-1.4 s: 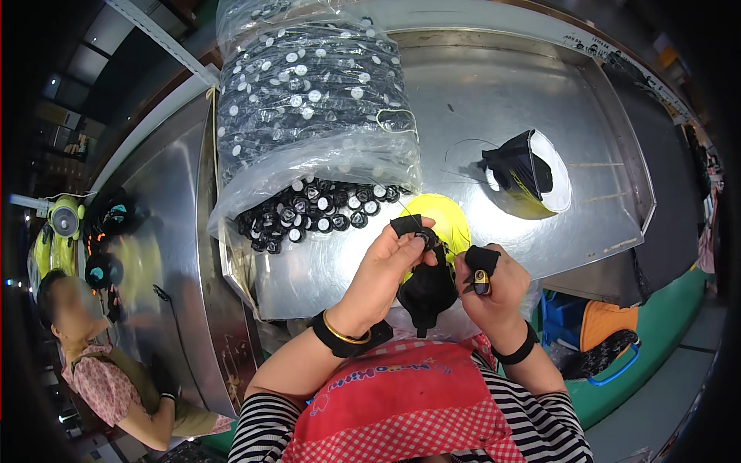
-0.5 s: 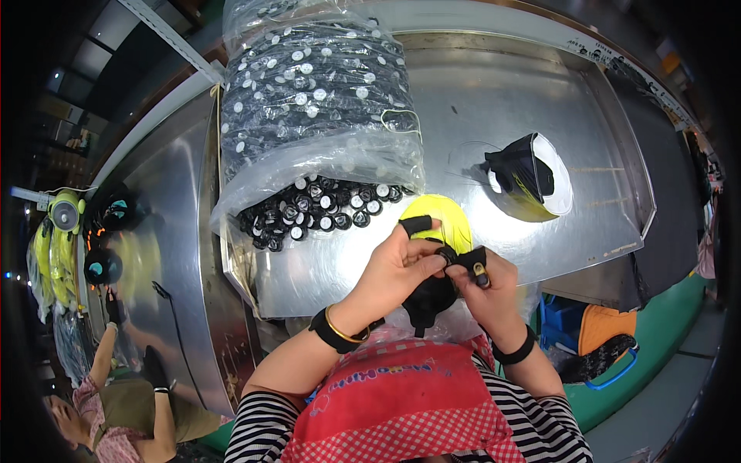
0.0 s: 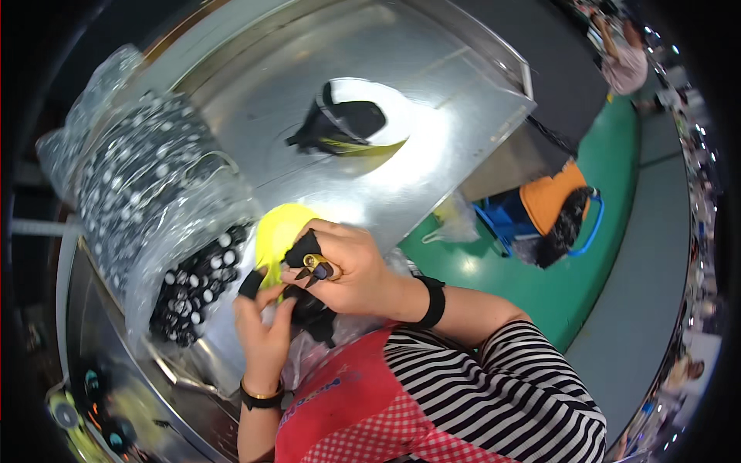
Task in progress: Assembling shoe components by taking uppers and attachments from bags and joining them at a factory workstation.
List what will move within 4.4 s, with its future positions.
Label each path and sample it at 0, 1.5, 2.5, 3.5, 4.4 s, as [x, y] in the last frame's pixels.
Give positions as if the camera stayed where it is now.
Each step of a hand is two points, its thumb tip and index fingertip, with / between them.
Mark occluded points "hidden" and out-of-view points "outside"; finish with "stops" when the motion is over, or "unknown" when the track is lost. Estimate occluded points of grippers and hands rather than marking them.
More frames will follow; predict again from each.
small yellow-handled pliers: [316, 269] [345, 234] [338, 228] [358, 202] [339, 242]
left hand: [287, 301]/[265, 276] [290, 256]/[290, 254] [311, 258]/[311, 252] [303, 251]/[301, 245] [303, 251]/[304, 247]
right hand: [293, 274]/[300, 261] [321, 254]/[317, 235] [342, 236]/[339, 224] [333, 212]/[334, 204] [356, 244]/[338, 231]

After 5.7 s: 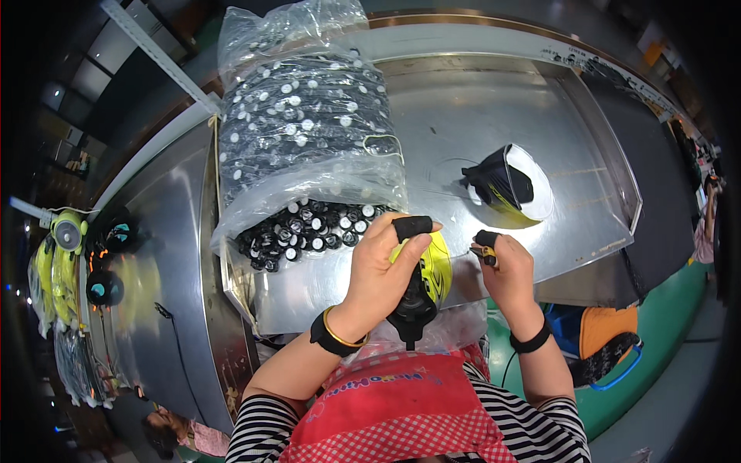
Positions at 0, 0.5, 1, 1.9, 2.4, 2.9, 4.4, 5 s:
yellow and black shoe upper: [417, 273] [410, 272] [410, 273] [409, 272] [409, 271] [406, 271] [433, 264] [414, 255]
small yellow-handled pliers: [485, 253] [461, 240] [473, 251] [447, 266] [447, 264] [458, 276] [482, 277] [498, 266]
round black lacing dial: [424, 235] [447, 247] [433, 264] [440, 272] [440, 271] hidden [462, 259] [472, 252]
left hand: [427, 237]/[431, 227] [443, 247]/[457, 262] [431, 257]/[434, 276] [434, 269]/[434, 287] [434, 269]/[435, 286] [431, 283]/[437, 253] [426, 268]/[418, 251] [402, 272]/[420, 261]
right hand: [483, 254]/[481, 242] [453, 246]/[460, 229] [453, 254]/[457, 235] [458, 248]/[439, 254] [459, 249]/[439, 254] [422, 286]/[422, 281] [454, 272]/[458, 250] [466, 265]/[474, 250]

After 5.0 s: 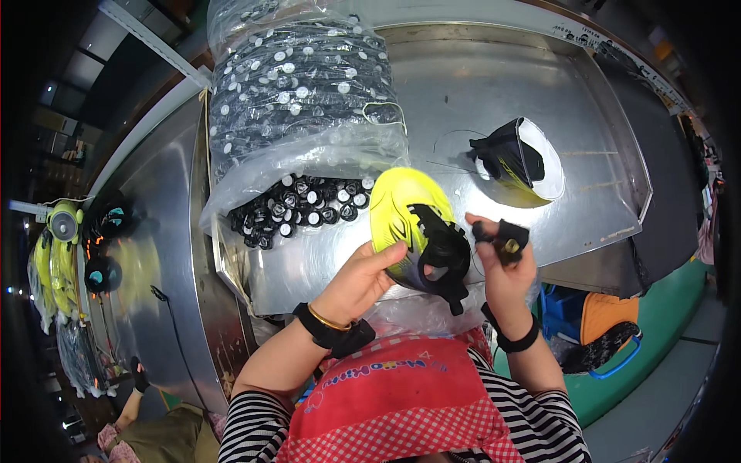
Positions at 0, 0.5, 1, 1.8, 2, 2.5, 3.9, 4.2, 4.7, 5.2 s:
yellow and black shoe upper: [419, 231] [416, 230] [420, 239] [485, 204] stops
yellow and black shoe upper: [518, 162] [518, 162] [518, 162] [500, 248] [478, 223] [460, 241] [394, 259] stops
small yellow-handled pliers: [509, 248] [470, 277] [542, 222] [468, 302] [450, 271] [501, 263] [452, 252] [464, 246] [457, 257] [425, 273]
round black lacing dial: [482, 230] [446, 231] [495, 221] stops
round black lacing dial: hidden hidden hidden hidden hidden hidden hidden hidden [300, 209] [365, 227]
left hand: [406, 250]/[425, 237] [397, 241]/[418, 231] [399, 251]/[415, 247] [430, 251]/[426, 223] [444, 296]/[450, 245] [424, 237]/[427, 228] [372, 261]/[373, 261] [313, 225]/[292, 213] [310, 221]/[294, 207] [355, 231]/[363, 216]
right hand: [476, 245]/[484, 228] [453, 268]/[456, 243] [510, 219]/[520, 194] [491, 310]/[496, 296] [459, 266]/[463, 250] [484, 259]/[481, 242] [417, 259]/[419, 253] [432, 251]/[433, 244] [414, 262]/[417, 252] [405, 263]/[417, 256]

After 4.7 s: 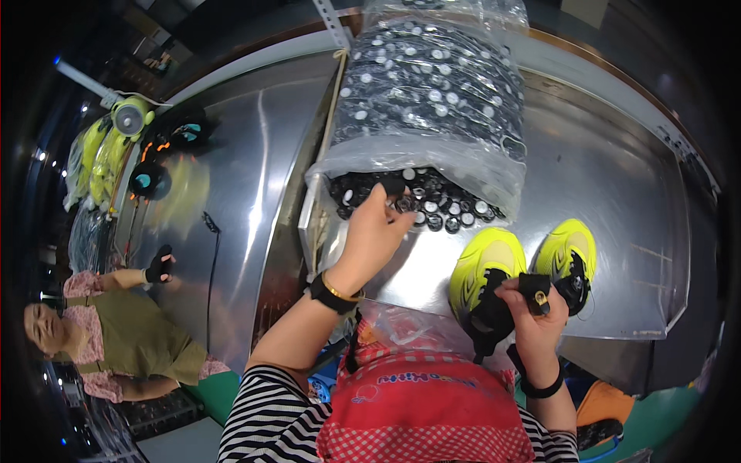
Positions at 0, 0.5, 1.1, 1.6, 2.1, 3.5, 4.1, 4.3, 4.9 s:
yellow and black shoe upper: [487, 285] [491, 284] [496, 287] [497, 286] [498, 285] [503, 282] [506, 291] stops
small yellow-handled pliers: [540, 301] [506, 306] [506, 309] [506, 306] [505, 306] [579, 320] [539, 323] [529, 329] [525, 323]
round black lacing dial: [404, 204] [469, 246] [484, 254] [488, 254] [488, 255] [490, 281] [497, 275] [494, 271] [497, 278]
left hand: [409, 219]/[400, 200] [460, 246]/[469, 234] [476, 253]/[482, 242] [480, 253]/[486, 242] [481, 253]/[488, 243] [485, 289]/[487, 245] [495, 276]/[502, 256] [488, 273]/[497, 259] [492, 281]/[502, 263]
right hand: [503, 292]/[508, 285] [492, 291]/[506, 288] [499, 300]/[515, 300] [499, 303]/[514, 297] [497, 302]/[514, 298] [552, 306]/[557, 297] [523, 303]/[535, 300] [519, 302]/[531, 303] [516, 303]/[530, 311]

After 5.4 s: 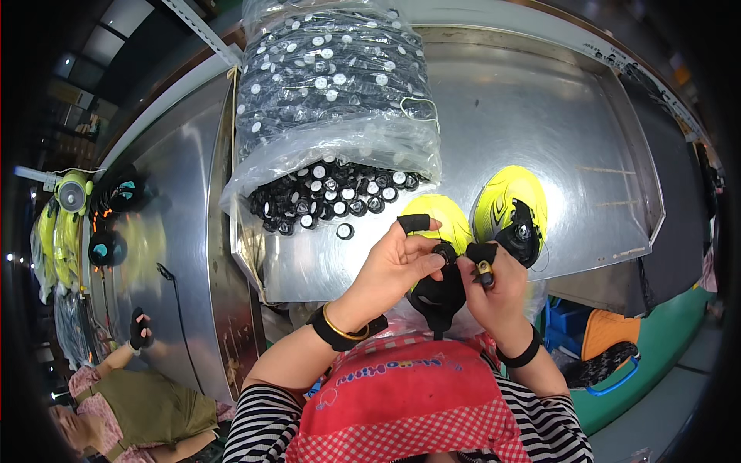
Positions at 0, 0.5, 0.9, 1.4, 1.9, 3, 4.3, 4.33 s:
yellow and black shoe upper: [437, 259] [435, 258] [435, 259] [439, 258] [432, 257] [417, 261] [410, 266] [409, 266]
small yellow-handled pliers: [483, 273] [480, 267] [464, 258] [513, 222] [526, 230] [484, 251] [486, 235] [489, 242]
round black lacing dial: [443, 253] [428, 236] [436, 255] hidden hidden hidden hidden hidden
left hand: [439, 260]/[437, 225] [424, 241]/[408, 208] [430, 272]/[432, 227] [468, 263]/[467, 243] [464, 253]/[460, 242] [441, 239]/[440, 245] [427, 224]/[433, 234] [427, 225]/[432, 233]
right hand: [459, 263]/[470, 261] [463, 264]/[471, 259] [449, 260]/[457, 248] [472, 211]/[476, 218] [493, 220]/[498, 226] [464, 255]/[469, 247] [463, 234]/[471, 216] [469, 240]/[476, 222]

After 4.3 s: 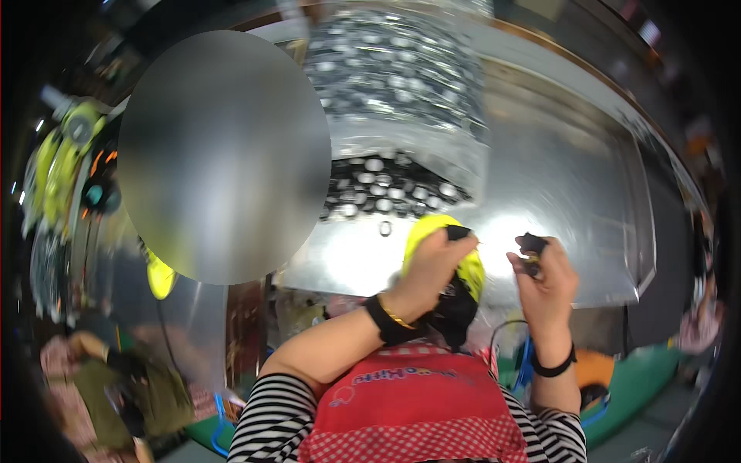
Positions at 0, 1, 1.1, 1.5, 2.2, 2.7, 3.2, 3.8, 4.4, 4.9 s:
yellow and black shoe upper: [446, 273] [460, 277] [461, 276] stops
small yellow-handled pliers: [530, 264] [504, 265] [506, 265] [503, 272] [495, 276] [496, 275] [500, 271] [521, 254] [539, 269] [531, 279]
left hand: [472, 240]/[473, 248] [490, 266]/[485, 267] [490, 266]/[485, 267] [490, 259]/[490, 259] [487, 264]/[486, 265] [488, 264]/[486, 266] [488, 272]/[485, 275] [484, 263]/[489, 270] [494, 261]/[493, 256] [497, 262]/[498, 263]
right hand: [512, 259]/[524, 244] [514, 269]/[516, 261] [516, 269]/[518, 263] [513, 279]/[515, 273] [509, 281]/[508, 273] [510, 281]/[509, 274] [511, 272]/[509, 265] [522, 254]/[526, 249] [516, 257]/[522, 256] [500, 275]/[508, 267]

